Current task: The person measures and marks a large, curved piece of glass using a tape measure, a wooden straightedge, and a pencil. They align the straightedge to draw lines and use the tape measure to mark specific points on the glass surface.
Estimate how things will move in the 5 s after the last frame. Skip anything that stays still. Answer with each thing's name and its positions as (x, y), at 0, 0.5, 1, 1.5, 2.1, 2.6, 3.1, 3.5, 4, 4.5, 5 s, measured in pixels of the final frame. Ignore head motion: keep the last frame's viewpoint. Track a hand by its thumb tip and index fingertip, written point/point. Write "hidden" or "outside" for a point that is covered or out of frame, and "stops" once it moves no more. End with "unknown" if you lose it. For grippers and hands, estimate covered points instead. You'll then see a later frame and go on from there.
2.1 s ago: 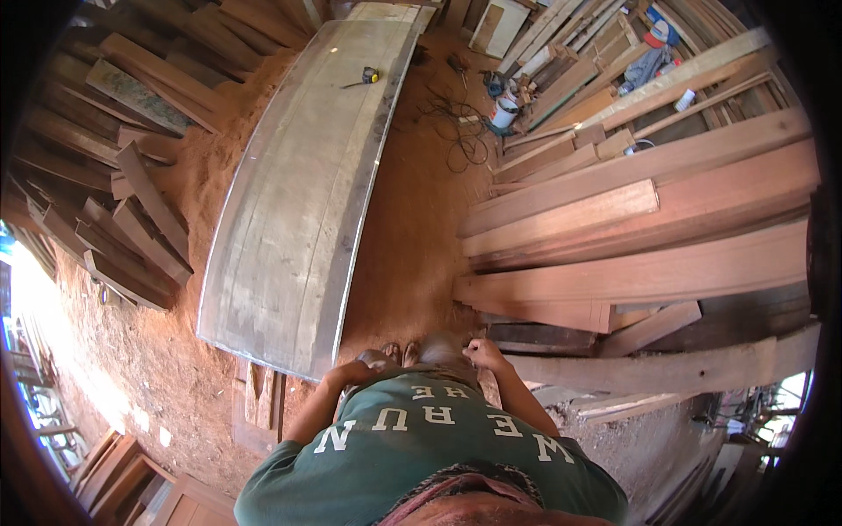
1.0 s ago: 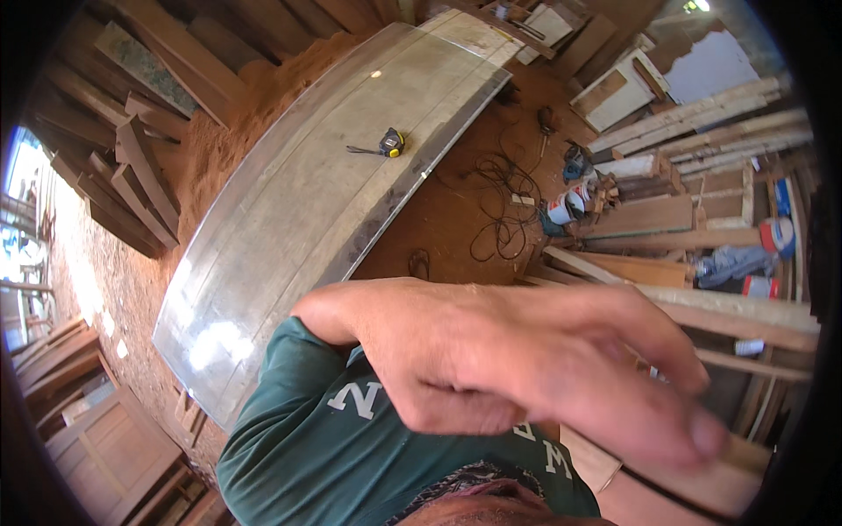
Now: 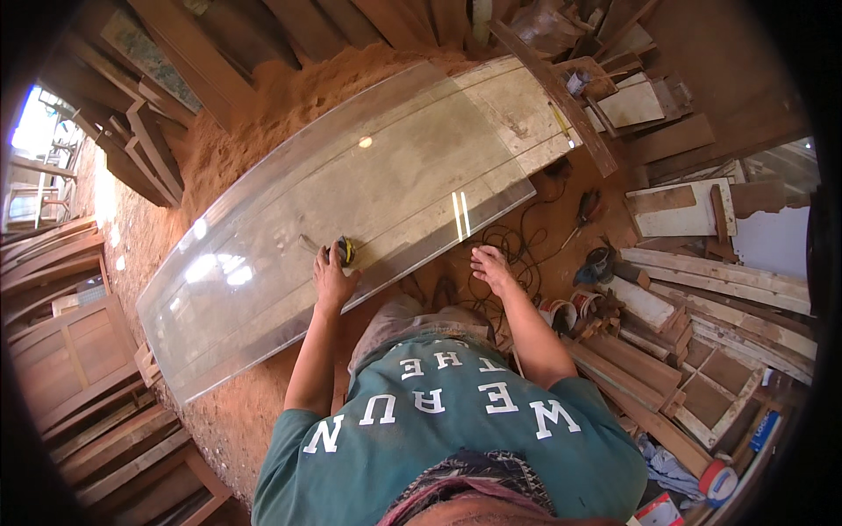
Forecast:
yellow and black tape measure: (343, 251) (349, 246) (405, 221) (409, 222) (339, 285) (279, 247) (363, 136) (404, 106) (411, 86) (426, 85) (432, 83)
large glass sheet: (339, 221) (349, 221) (352, 221) (386, 212) stops
black marking pen: hidden hidden hidden hidden hidden hidden hidden (587, 220) (548, 228) (543, 218) (538, 221)
left hand: (354, 269)/(333, 241) (357, 250)/(349, 240) (406, 220)/(408, 224) (420, 224)/(414, 222) (348, 284)/(341, 283) (296, 246)/(283, 252) (384, 145)/(368, 144) (413, 116)/(402, 109) (417, 95)/(408, 87) (430, 92)/(423, 83) (435, 88)/(429, 79)
right hand: (474, 249)/(476, 249) (478, 218)/(480, 221) (481, 233)/(483, 233) (491, 272)/(489, 266) (377, 225)/(371, 216) (536, 69)/(532, 30) unknown

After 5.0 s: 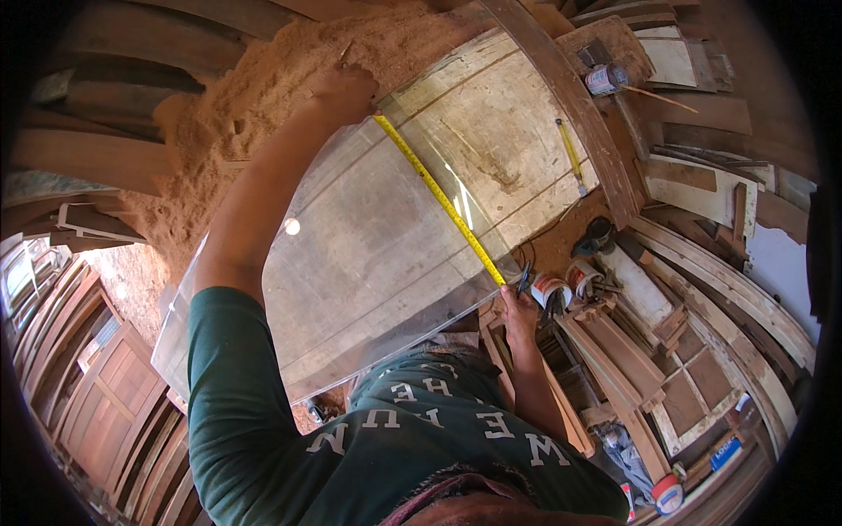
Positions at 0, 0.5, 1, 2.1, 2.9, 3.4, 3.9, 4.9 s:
yellow and black tape measure: (367, 105) (341, 77) (343, 76) stops
black marking pen: (524, 280) (524, 277) (541, 227) (397, 115) stops
left hand: (375, 111)/(364, 94) (345, 81)/(333, 65) stops
right hand: (504, 288)/(504, 293) (505, 290)/(505, 298) (517, 225)/(509, 225) (376, 107)/(378, 100) stops

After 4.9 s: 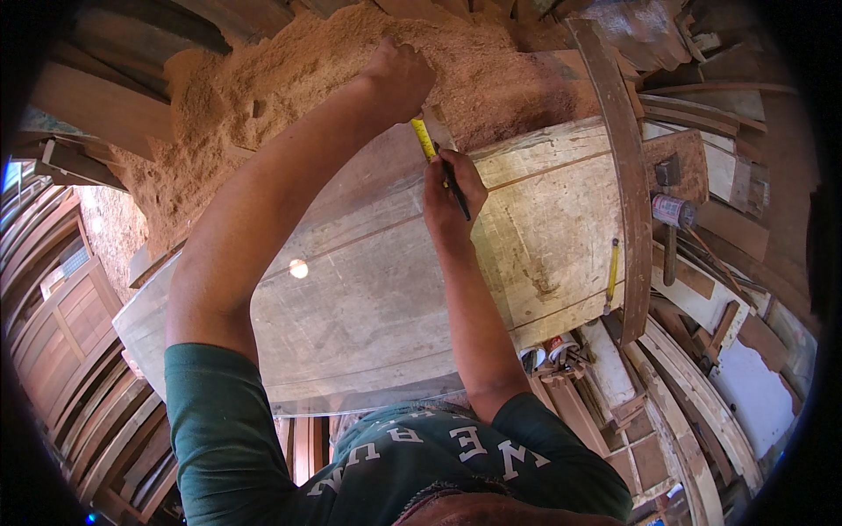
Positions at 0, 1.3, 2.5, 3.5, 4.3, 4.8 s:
yellow and black tape measure: (413, 109) (414, 111) (349, 240) (308, 486) (223, 457) (188, 442)
black marking pen: (454, 183) (455, 183) (558, 232) (218, 462) (158, 412) (135, 404)
left hand: (412, 113)/(405, 86) (413, 114)/(405, 86) (356, 249)/(339, 228) (309, 483)/(311, 483) (223, 455)/(225, 456) (187, 440)/(188, 440)
right hand: (439, 160)/(442, 154) (441, 159)/(444, 152) (540, 207)/(544, 198) (212, 458)/(206, 458) (157, 410)/(154, 409) (133, 402)/(134, 400)

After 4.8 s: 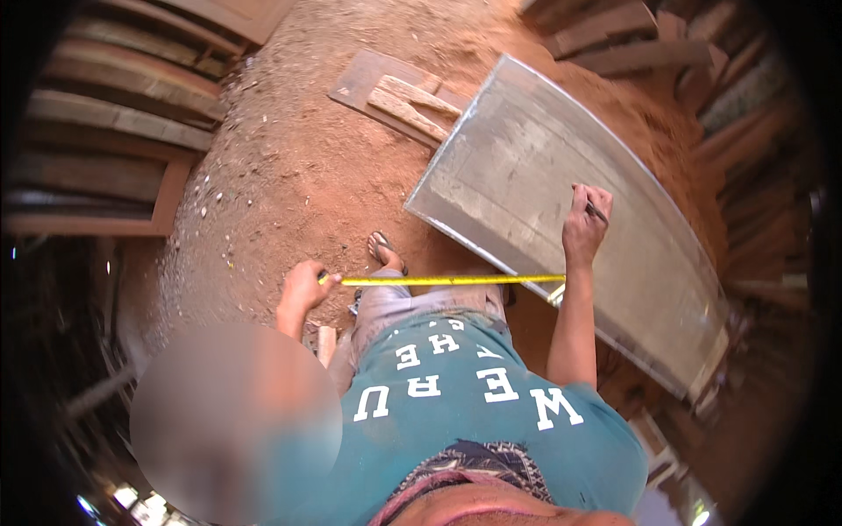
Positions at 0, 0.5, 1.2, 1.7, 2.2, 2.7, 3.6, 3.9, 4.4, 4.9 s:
yellow and black tape measure: (322, 279) (340, 92) (465, 57) (506, 55) (513, 54) (505, 58) (504, 64) stops
black marking pen: (592, 206) (550, 319) (410, 280) (390, 260) (401, 252) (427, 245) (500, 91) stops
left hand: (339, 278)/(323, 276) (345, 108)/(336, 96) (459, 68)/(461, 55) (500, 63)/(503, 53) (507, 60)/(509, 49) (501, 62)/(505, 54) stops
right hand: (582, 196)/(578, 193) (544, 310)/(545, 314) (405, 266)/(406, 268) (391, 242)/(390, 243) (393, 231)/(391, 234) (426, 232)/(418, 231) (500, 77)/(501, 80) stops

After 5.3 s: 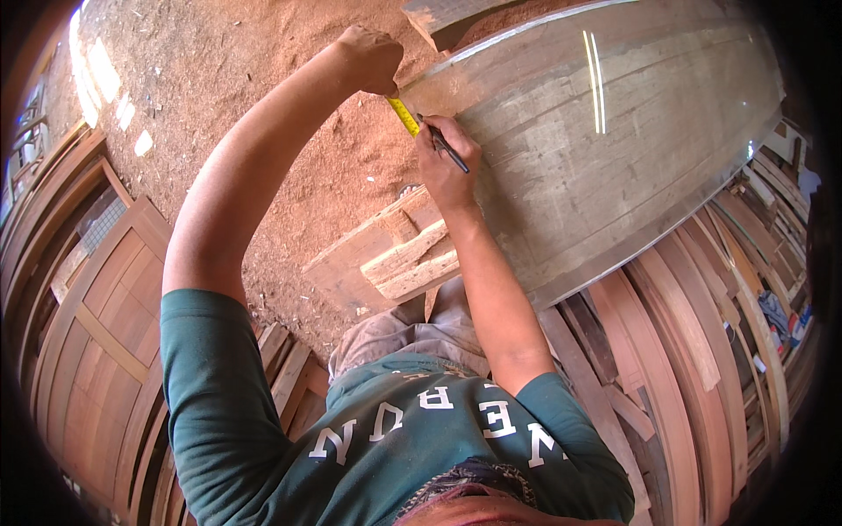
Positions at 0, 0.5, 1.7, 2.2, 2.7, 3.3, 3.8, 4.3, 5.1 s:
yellow and black tape measure: (388, 88) (384, 95) (364, 345) (357, 345) (368, 352) (556, 364) (647, 346) (717, 226) (756, 157)
black marking pen: (445, 143) (453, 142) (449, 136) (449, 138) (538, 161) (692, 370) hidden hidden hidden
left hand: (388, 94)/(377, 74) (386, 98)/(369, 82) (382, 343)/(367, 338) (376, 343)/(361, 336) (385, 345)/(371, 339) (519, 319)/(511, 290) (607, 301)/(600, 276) (667, 188)/(664, 150) (646, 167)/(629, 176)
right hand: (425, 128)/(429, 121) (431, 129)/(434, 123) (427, 125)/(430, 118) (427, 126)/(429, 119) (511, 143)/(509, 139) (688, 368)/(688, 352) unknown

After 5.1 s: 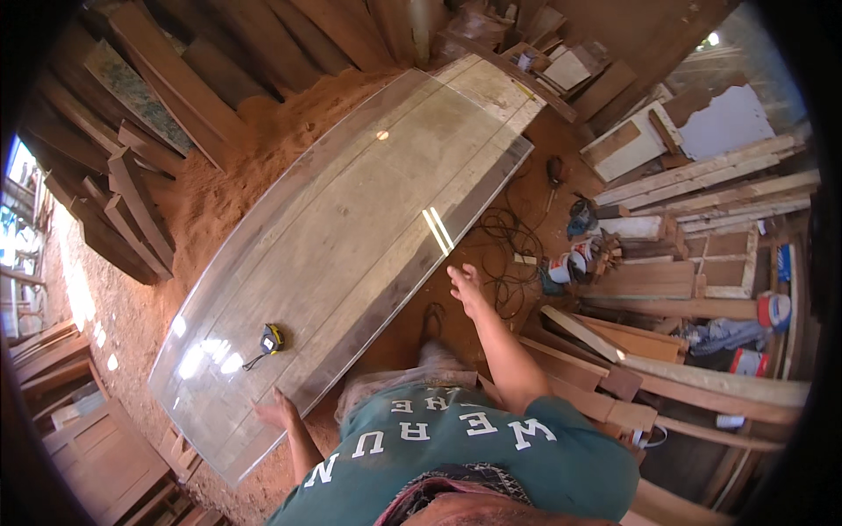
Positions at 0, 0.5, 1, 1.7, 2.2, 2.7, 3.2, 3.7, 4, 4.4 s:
large glass sheet: (342, 256) (359, 245) (375, 242) (342, 284) (331, 287) (333, 292) (337, 293) (372, 254) stops
left hand: (277, 388)/(254, 400) (288, 416)/(296, 409) (296, 417)/(303, 414) (325, 410)/(331, 408) (332, 404)/(337, 402) (332, 408)/(338, 406) (329, 412)/(335, 408) (322, 415)/(330, 408) stops
right hand: (450, 268)/(460, 265) (455, 231)/(456, 230) (470, 233)/(469, 232) (494, 225)/(492, 225) (499, 219)/(496, 221) (496, 217)/(493, 220) (493, 221)/(490, 224) (491, 226)/(490, 227) stops

